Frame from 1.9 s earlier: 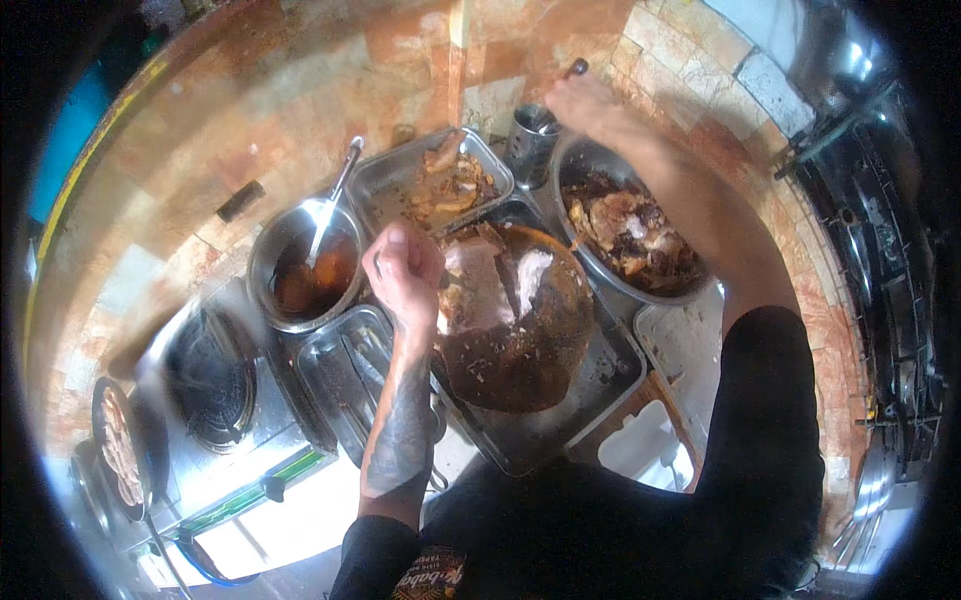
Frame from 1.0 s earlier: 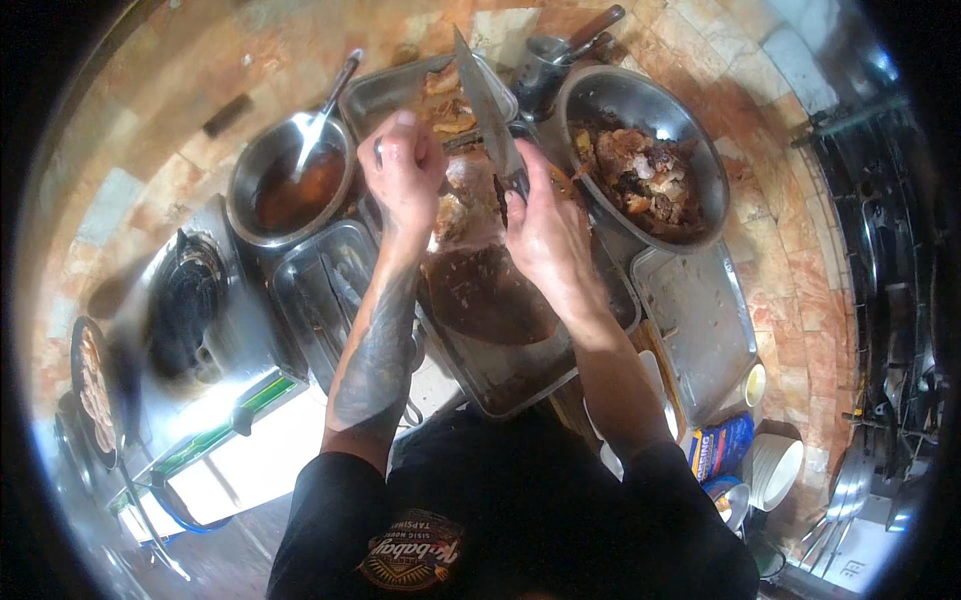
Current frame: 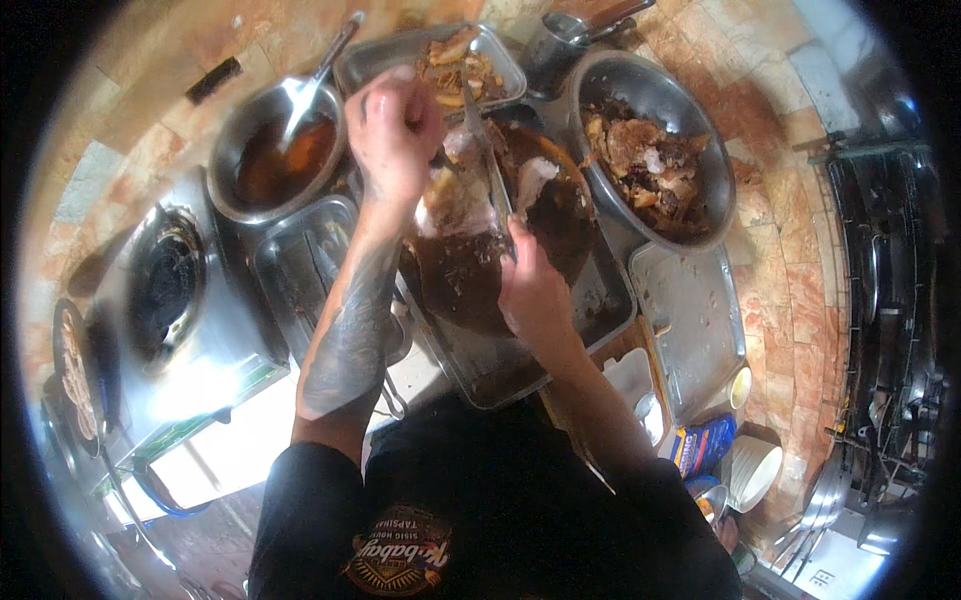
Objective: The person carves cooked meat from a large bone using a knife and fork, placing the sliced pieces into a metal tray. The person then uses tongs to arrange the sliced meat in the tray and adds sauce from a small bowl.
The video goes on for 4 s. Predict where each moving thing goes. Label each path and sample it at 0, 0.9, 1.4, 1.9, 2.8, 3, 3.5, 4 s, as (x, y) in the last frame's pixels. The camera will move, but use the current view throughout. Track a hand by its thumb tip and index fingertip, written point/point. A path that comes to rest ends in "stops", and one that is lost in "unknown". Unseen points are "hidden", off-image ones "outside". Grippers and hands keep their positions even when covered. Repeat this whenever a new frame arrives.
large black-handled kitchen knife: (493, 168) (554, 50) (525, 102) (490, 173) (489, 164) (498, 148) (479, 101) (505, 201)
black-handled carving fork: (440, 159) hidden hidden (432, 178) (402, 179) (416, 159) (433, 159) (448, 159)
pale slab of cooked pork: (458, 186) (483, 176) (479, 180) (478, 187) (448, 197) (465, 180) (459, 183) (459, 185)
left hand: (431, 89)/(415, 103) (428, 98)/(424, 132) (400, 88)/(411, 141) (387, 94)/(404, 141) (312, 88)/(335, 126) (346, 83)/(371, 116) (386, 84)/(402, 126) (407, 74)/(422, 110)
right hand: (510, 266)/(520, 228) (545, 141)/(582, 103) (523, 220)/(546, 177) (504, 249)/(513, 206) (523, 236)/(529, 201) (527, 239)/(535, 200) (501, 198)/(511, 156) (525, 289)/(535, 248)

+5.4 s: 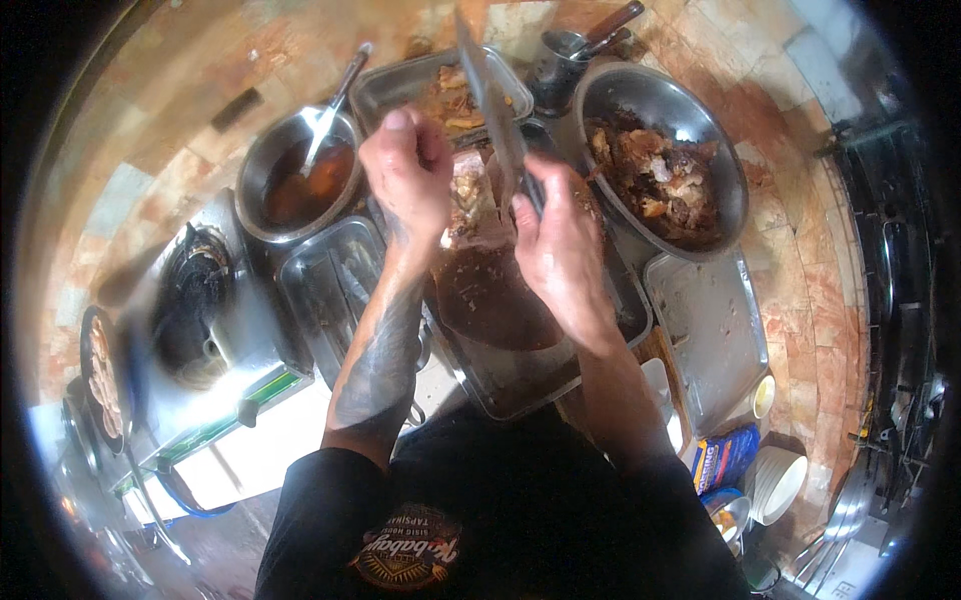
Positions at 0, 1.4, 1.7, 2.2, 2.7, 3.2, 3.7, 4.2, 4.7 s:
large black-handled kitchen knife: (494, 105) (475, 133) (471, 147) (485, 180) (474, 168) (488, 188) (488, 186) (457, 137) (489, 213)
pale slab of cooked pork: (476, 201) (468, 205) (457, 209) (461, 203) (466, 204) (469, 206) (428, 221) (453, 211) (451, 210)
left hand: (384, 108)/(427, 154) (381, 123)/(417, 163) (380, 126)/(421, 168) (392, 110)/(429, 147) (389, 112)/(431, 157) (372, 120)/(419, 161) (359, 128)/(367, 156) (372, 124)/(411, 163) (372, 131)/(416, 157)
right hand: (520, 202)/(533, 167) (508, 231)/(516, 196) (501, 230)/(507, 199) (506, 262)/(513, 227) (501, 233)/(507, 195) (510, 260)/(519, 218) (515, 272)/(522, 231) (494, 232)/(501, 190) (511, 293)/(516, 252)

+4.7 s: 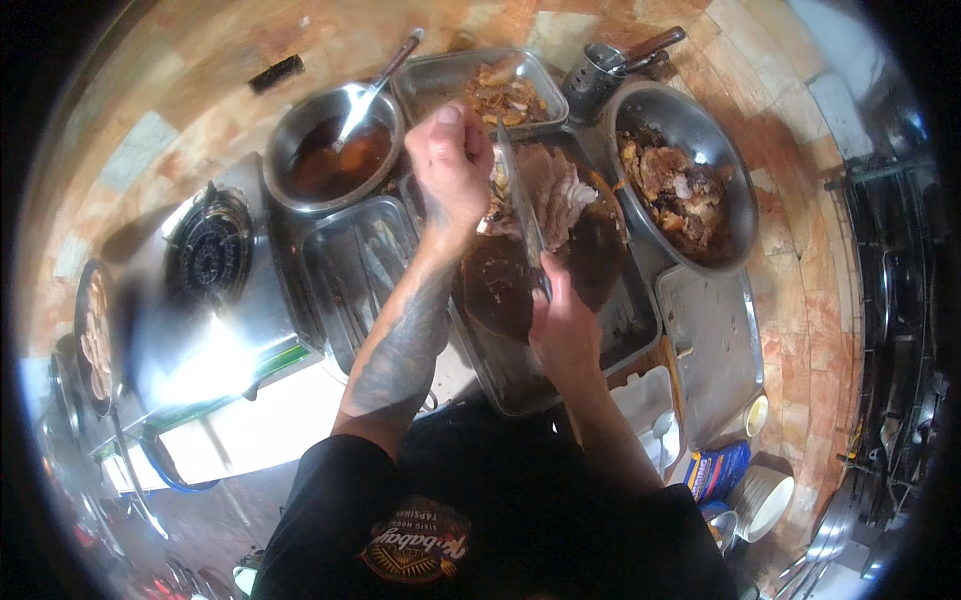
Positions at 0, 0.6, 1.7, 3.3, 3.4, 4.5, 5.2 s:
large black-handled kitchen knife: (524, 207) (524, 113) (502, 172) (521, 224) (520, 224) (533, 84) (501, 180)
left hand: (439, 107)/(471, 141) (422, 105)/(440, 140) (376, 111)/(415, 144) (422, 121)/(455, 162) (428, 120)/(457, 161) (394, 109)/(432, 140) (401, 116)/(434, 155)
right hand: (537, 287)/(547, 247) (530, 217)/(548, 179) (525, 259)/(537, 221) (539, 307)/(547, 268) (540, 309)/(549, 269) (541, 202)/(566, 162) (532, 239)/(545, 195)

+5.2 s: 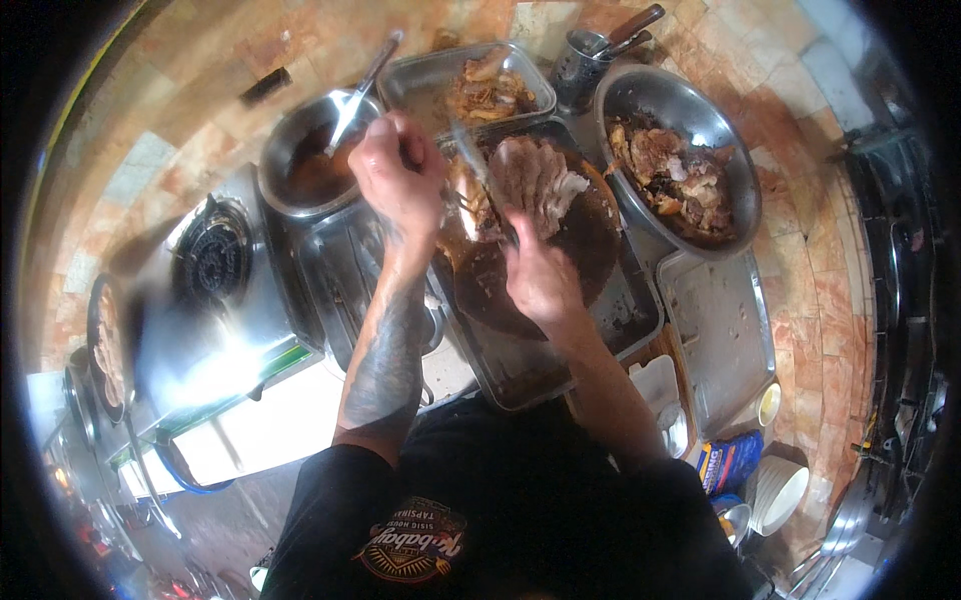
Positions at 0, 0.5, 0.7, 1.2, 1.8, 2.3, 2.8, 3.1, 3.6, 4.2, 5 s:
large black-handled kitchen knife: (480, 172) (483, 176) (494, 182) (466, 155) (494, 218) (474, 176) (497, 77) (462, 142) (481, 179) (484, 140) (630, 265)
black-handled carving fork: (451, 195) (439, 199) (398, 209) (435, 199) (438, 195) (416, 188) (439, 195) hidden hidden hidden (403, 198)
pale slab of cooked pork: (476, 201) (472, 200) (446, 213) (466, 198) (468, 197) (460, 197) (471, 192) (461, 194) (465, 204) (473, 199) (522, 195)
left hand: (371, 119)/(408, 153) (350, 129)/(389, 156) (298, 143)/(347, 165) (348, 138)/(389, 159) (362, 130)/(403, 167) (328, 120)/(371, 143) (391, 126)/(399, 161) (365, 127)/(400, 154) (360, 134)/(408, 171) (361, 141)/(391, 161) (302, 150)/(324, 170)
right hand: (516, 229)/(526, 185) (515, 266)/(522, 224) (525, 263)/(532, 222) (499, 240)/(509, 195) (515, 308)/(521, 267) (499, 266)/(502, 225) (496, 201)/(519, 154) (495, 224)/(507, 185) (509, 256)/(520, 216) (510, 266)/(522, 213) (662, 323)/(661, 322)

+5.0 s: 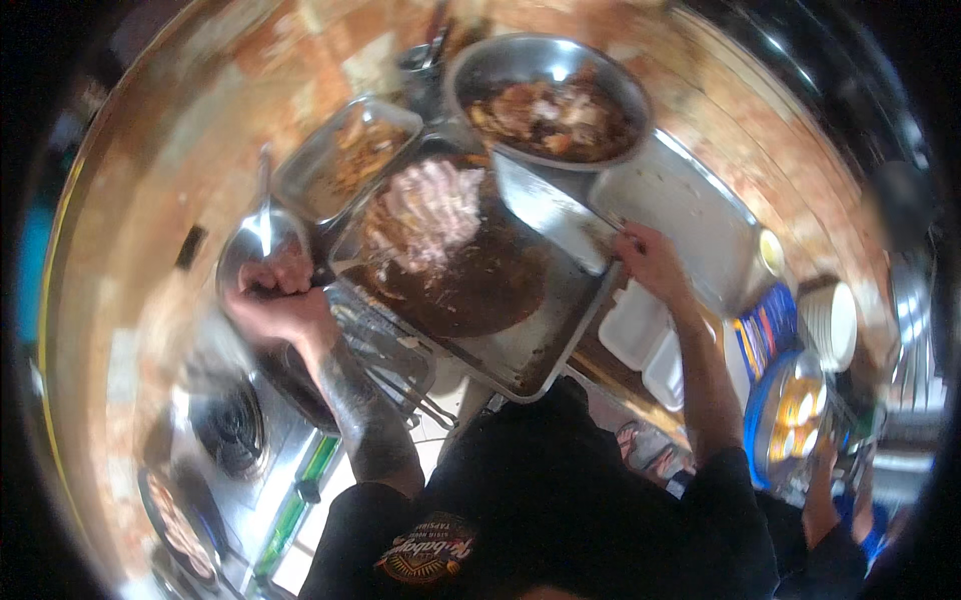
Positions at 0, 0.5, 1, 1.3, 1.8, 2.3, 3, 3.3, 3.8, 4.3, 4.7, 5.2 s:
large black-handled kitchen knife: (556, 213) (529, 195) (494, 191) (495, 215) (551, 246) (601, 248) (718, 193) (737, 196) (716, 189) (682, 154) (588, 115) (624, 92)
black-handled carving fork: (333, 271) (329, 281) (336, 270) (327, 263) (388, 229) (507, 176) (693, 122) (687, 137) (623, 103) (523, 67) (506, 52) (482, 33)
pale slab of cooked pork: (423, 213) (420, 207) (416, 211) (421, 216) (488, 228) (566, 218) (688, 171) (691, 178) stops
left hand: (238, 279)/(263, 285) (221, 323)/(263, 322) (225, 326)/(273, 315) (214, 302)/(264, 294) (264, 217)/(316, 229) (392, 115)/(436, 150) (690, 78)/(685, 100) (700, 105)/(691, 121) (742, 136)/(732, 140) (495, 2)/(511, 25) outside outside
right hand: (614, 243)/(614, 243) (576, 175)/(587, 181) (512, 164)/(520, 162) (512, 194)/(523, 195) (572, 231)/(576, 233) (621, 235)/(623, 248) (726, 205)/(726, 213) (761, 207)/(760, 197) (741, 207)/(741, 201) (741, 190)/(735, 174) (655, 114)/(641, 102) (681, 117)/(670, 100)

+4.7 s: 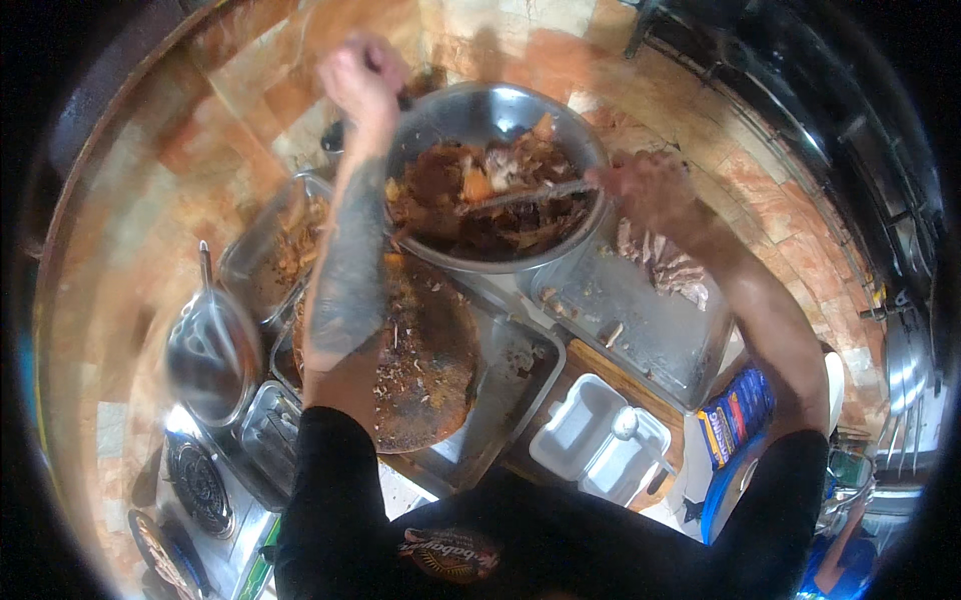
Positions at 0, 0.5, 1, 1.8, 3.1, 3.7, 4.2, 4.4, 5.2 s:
large black-handled kitchen knife: (533, 195) (576, 164) (498, 165) (672, 194) (667, 259) (619, 195) (618, 184) (551, 134) (632, 189)
black-handled carving fork: (401, 154) (366, 137) (365, 136) (451, 119) (482, 161) (422, 128) (404, 144) (436, 141) (418, 111)
browned bone-in meat chunk: (495, 168) (490, 166) (490, 153) (489, 154) (518, 137) (478, 78) (459, 91) (469, 109) (487, 125)
left hand: (349, 40)/(376, 60) (284, 56)/(310, 79) (278, 70)/(304, 90) (451, 49)/(447, 78) (491, 165)/(461, 159) (415, 140)/(408, 159) (392, 150)/(393, 161) (433, 147)/(415, 138) (406, 124)/(414, 100)
right hand: (614, 189)/(599, 173) (646, 193)/(633, 170) (559, 168)/(549, 161) (722, 225)/(712, 205) (709, 314)/(711, 291) (665, 276)/(666, 246) (638, 246)/(644, 205) (595, 201)/(587, 154) (697, 209)/(671, 195)

